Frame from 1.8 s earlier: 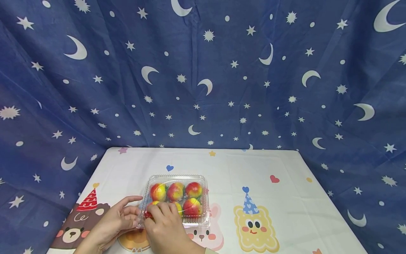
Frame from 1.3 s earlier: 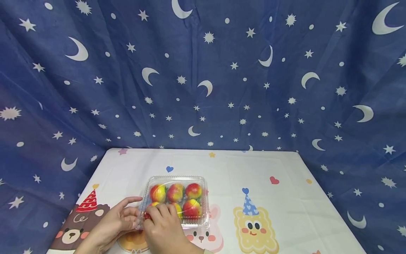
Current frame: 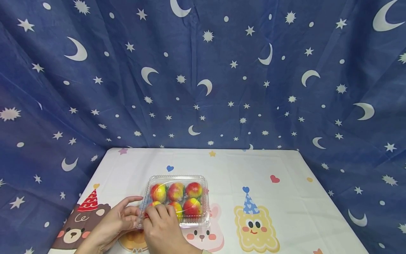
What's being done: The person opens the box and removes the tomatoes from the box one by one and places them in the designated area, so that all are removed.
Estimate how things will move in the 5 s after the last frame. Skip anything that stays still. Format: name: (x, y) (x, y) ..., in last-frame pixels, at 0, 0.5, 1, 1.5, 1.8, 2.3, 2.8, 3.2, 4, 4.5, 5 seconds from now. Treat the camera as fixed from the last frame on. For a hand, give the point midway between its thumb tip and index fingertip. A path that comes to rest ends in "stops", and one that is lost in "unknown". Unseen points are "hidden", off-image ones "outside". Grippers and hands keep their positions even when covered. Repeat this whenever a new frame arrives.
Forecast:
right hand: (149, 223) (147, 222) (147, 222) (148, 223) (148, 224) (148, 222) (147, 222) (147, 223) (146, 218) (146, 215) (147, 213)

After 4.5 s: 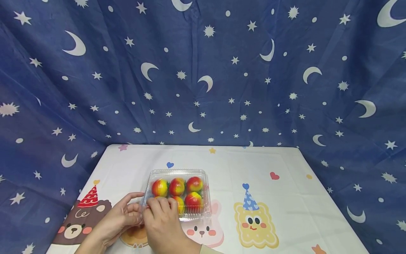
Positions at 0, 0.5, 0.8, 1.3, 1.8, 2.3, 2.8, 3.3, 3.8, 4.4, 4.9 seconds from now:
right hand: (146, 212) (148, 209) (148, 208) (149, 207) (153, 204) (155, 200) (162, 194) (167, 188) (174, 182) (188, 170) (200, 163)

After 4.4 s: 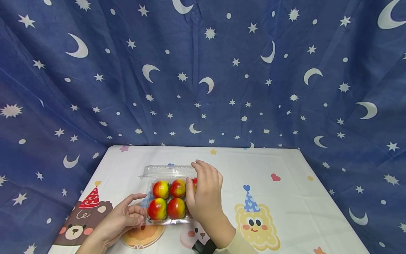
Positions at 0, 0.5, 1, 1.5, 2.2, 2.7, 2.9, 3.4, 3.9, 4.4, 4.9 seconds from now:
clear plastic clamshell box: (178, 195) (178, 194) (178, 193) (177, 193) (177, 191) (178, 190) (178, 189) (178, 187) (178, 185) stops
right hand: (189, 171) (201, 164) (208, 162) (211, 159) (210, 157) stops

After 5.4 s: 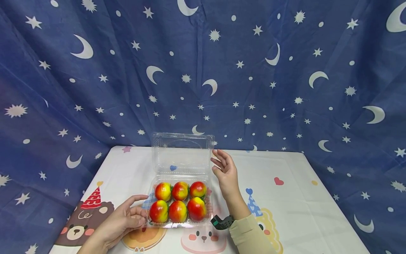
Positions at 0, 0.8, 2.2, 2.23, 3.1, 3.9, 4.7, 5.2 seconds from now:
right hand: (215, 158) (215, 159) (214, 161) (214, 161) (213, 162) (212, 165) (213, 166) (215, 167)

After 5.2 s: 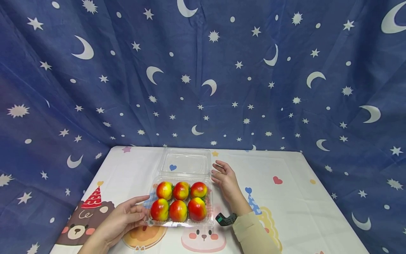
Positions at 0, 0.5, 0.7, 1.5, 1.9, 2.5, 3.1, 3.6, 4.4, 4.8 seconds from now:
right hand: (214, 166) (214, 167) (215, 168) (214, 170) (214, 171) (212, 174) (207, 179) (204, 180) (200, 183) (200, 184)

